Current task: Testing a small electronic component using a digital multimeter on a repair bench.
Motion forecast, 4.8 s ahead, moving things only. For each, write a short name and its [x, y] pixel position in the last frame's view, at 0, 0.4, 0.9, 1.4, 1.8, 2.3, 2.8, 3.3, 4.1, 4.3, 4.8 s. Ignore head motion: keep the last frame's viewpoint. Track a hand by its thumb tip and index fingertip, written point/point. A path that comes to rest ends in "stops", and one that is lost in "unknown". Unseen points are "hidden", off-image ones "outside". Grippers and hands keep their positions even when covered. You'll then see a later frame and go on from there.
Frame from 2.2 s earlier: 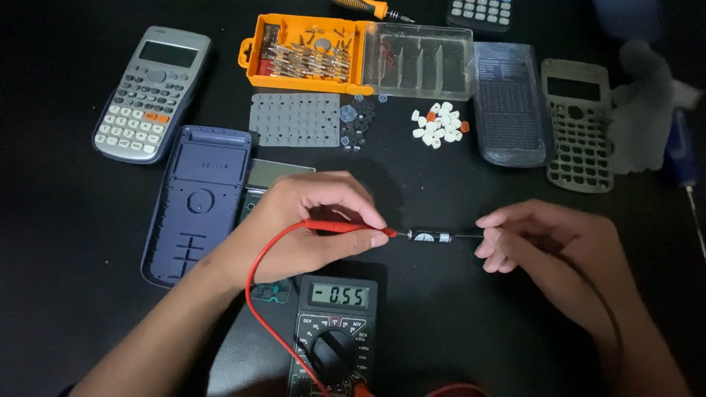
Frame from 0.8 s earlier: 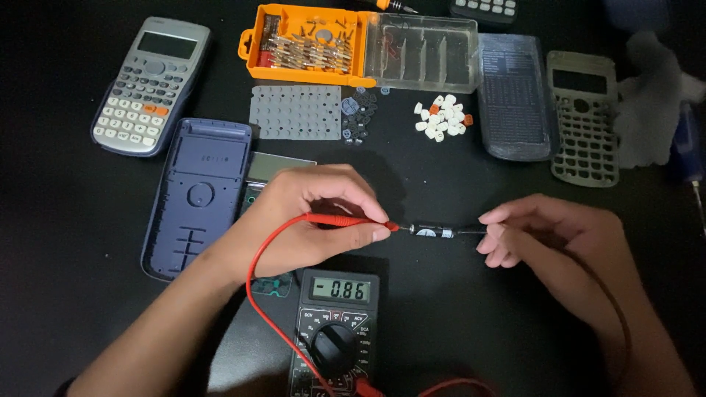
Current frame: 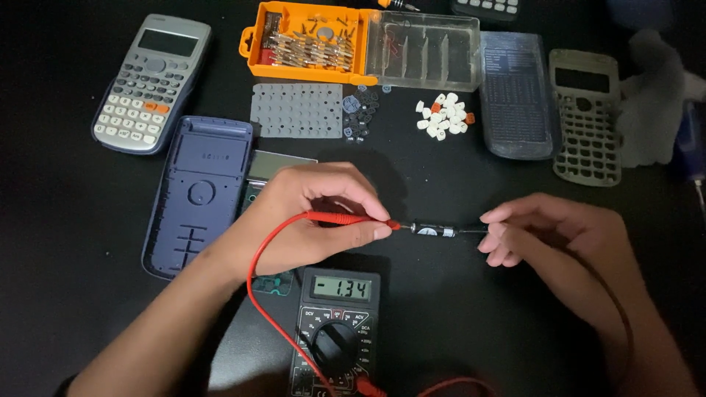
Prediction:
red multimeter probe: [349, 219] [348, 220] [348, 220] [348, 219] [349, 219] [350, 219] [350, 218] [350, 218] [300, 367] [540, 374] outside
left hand: [388, 235]/[388, 226] [388, 236]/[388, 226] [388, 236]/[387, 227] [388, 236]/[388, 227] [388, 236]/[387, 226] [388, 235]/[387, 227] [390, 234]/[386, 227] [388, 234]/[385, 225] [363, 350]/[362, 351] unknown
right hand: [494, 230]/[480, 222] [496, 231]/[481, 222] [494, 231]/[481, 222] [497, 232]/[481, 221] [493, 231]/[482, 222] [494, 228]/[483, 222] [495, 229]/[482, 221] [496, 229]/[485, 222] [582, 283]/[507, 292] [520, 345]/[499, 324] [560, 369]/[479, 351]

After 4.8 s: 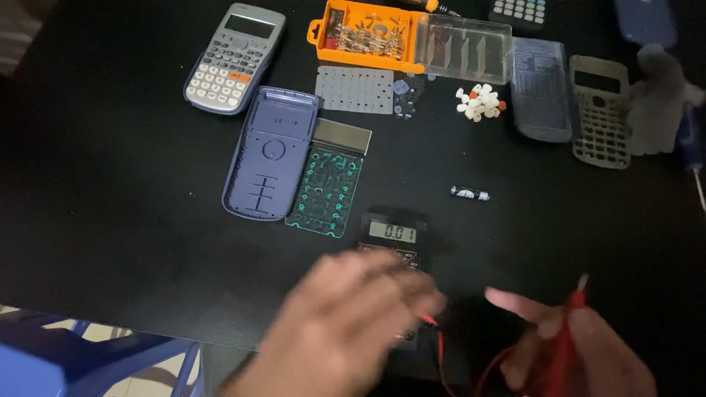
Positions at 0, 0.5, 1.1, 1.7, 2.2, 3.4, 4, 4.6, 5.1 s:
red multimeter probe: [566, 342] [466, 332] [447, 342] [465, 362] [434, 359] [401, 177] [402, 180] stops
black multimeter probe: hidden [459, 326] hidden hidden hidden [554, 205] [549, 207] [550, 203] [550, 201]
left hand: [411, 334]/[446, 303] [363, 291]/[384, 292] [372, 268]/[375, 289] [433, 377]/[443, 362] [418, 358]/[422, 353] [429, 194]/[439, 180] [431, 196]/[444, 180] stops
right hand: [574, 313]/[499, 308] [462, 304]/[447, 346] [453, 313]/[428, 349] unknown

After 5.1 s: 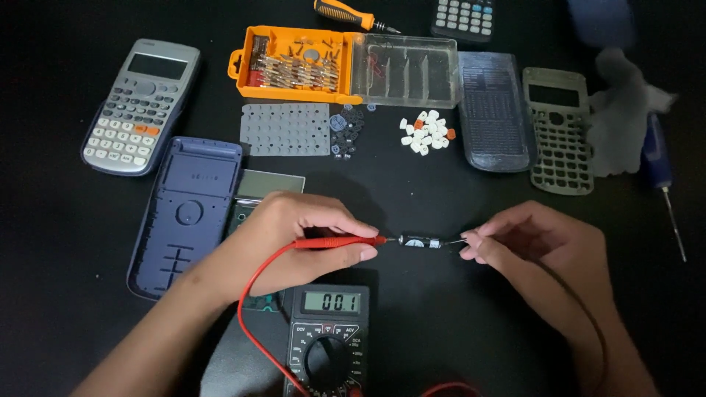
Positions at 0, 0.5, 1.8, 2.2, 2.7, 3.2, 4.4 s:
red multimeter probe: [338, 241] [338, 242] [338, 244] [338, 244] [339, 244] [339, 243] [301, 238]
left hand: [369, 260]/[383, 238] [370, 259]/[383, 239] [369, 262]/[377, 241] [368, 261]/[376, 243] [370, 261]/[376, 244] [369, 260]/[376, 245] [339, 264]/[350, 235]
right hand: [468, 242]/[473, 232] [464, 244]/[474, 233] [462, 241]/[470, 235] [461, 240]/[472, 236] [466, 240]/[475, 233] [465, 239]/[474, 233] [509, 207]/[500, 205]

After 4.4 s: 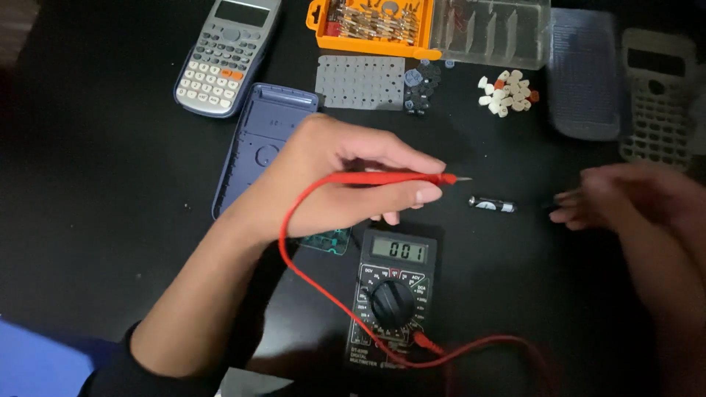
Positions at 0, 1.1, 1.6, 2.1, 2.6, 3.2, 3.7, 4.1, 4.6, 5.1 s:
red multimeter probe: [392, 178] [322, 319] [303, 343] [350, 210] [408, 180] [407, 188] [405, 189] [407, 190] stops
black multimeter probe: [596, 203] [430, 296] [549, 235] [612, 189] [603, 212] [596, 220] [585, 225] [584, 220] stops
left hand: [428, 205]/[440, 179] [408, 388]/[327, 275] [364, 372]/[319, 284] [378, 214]/[386, 197] [426, 193]/[441, 185] [433, 202]/[440, 196] [433, 203]/[440, 198] [434, 205]/[442, 199] stops
right hand: [595, 177]/[581, 175] [398, 296]/[402, 317] [529, 247]/[555, 241] [592, 177]/[558, 156] [556, 208]/[554, 205] [548, 223]/[560, 218] [540, 224]/[550, 220] [541, 215]/[546, 208] stops

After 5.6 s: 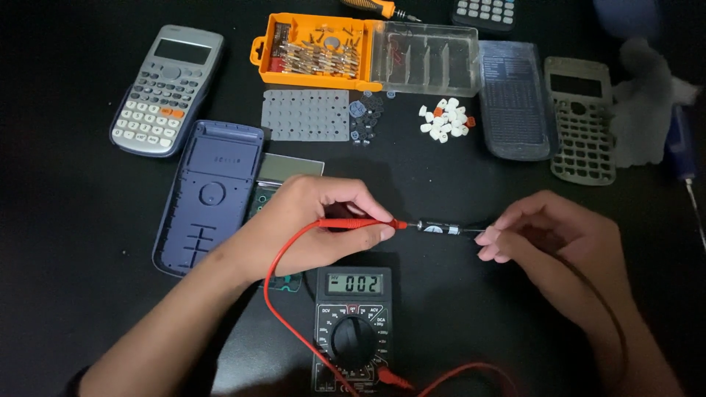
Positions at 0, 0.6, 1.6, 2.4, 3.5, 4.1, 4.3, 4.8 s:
red multimeter probe: [361, 223] [361, 225] [361, 225] [363, 223] [363, 224] [305, 263] [268, 361] [268, 334]
black multimeter probe: [525, 235] [518, 234] [521, 235] [526, 239] [522, 240] [522, 277] [427, 331] [404, 336]
left hand: [388, 238]/[393, 230] [389, 237]/[389, 232] [389, 239]/[391, 233] [391, 238]/[394, 231] [389, 237]/[392, 230] [341, 278]/[343, 256] [285, 350]/[289, 338] [261, 328]/[283, 332]
right hand: [485, 236]/[490, 227] [486, 236]/[492, 236] [481, 238]/[492, 233] [497, 234]/[491, 232] [498, 235]/[493, 233] [495, 278]/[479, 281] [371, 342]/[396, 360] [362, 342]/[342, 352]

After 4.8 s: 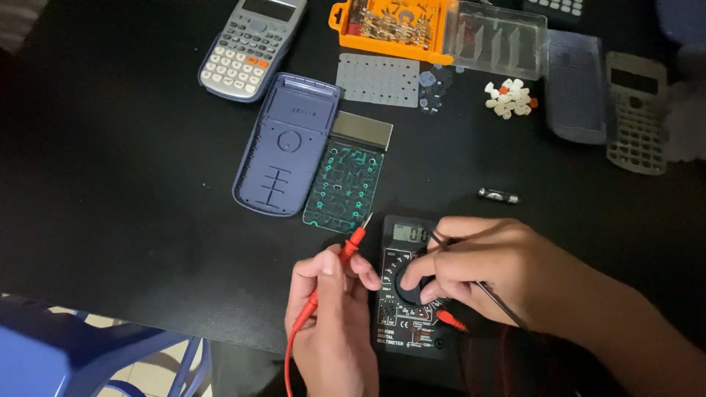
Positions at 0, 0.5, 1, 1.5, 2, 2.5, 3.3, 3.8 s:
red multimeter probe: [334, 270] [333, 280] [327, 253] [428, 152] [428, 177] stops
black multimeter probe: [472, 277] [467, 279] [606, 211] [604, 198] [585, 211] [574, 221] stops
left hand: [330, 263]/[348, 270] [327, 265]/[348, 267] [324, 235]/[349, 248] [455, 167]/[459, 169] [454, 193]/[465, 183] [452, 195]/[461, 187] stops
right hand: [429, 281]/[411, 287] [420, 288]/[427, 290] [674, 179]/[558, 192] [576, 191]/[553, 178] [555, 211]/[541, 183] [540, 214]/[551, 215] [547, 213]/[548, 204] [543, 215]/[548, 210]

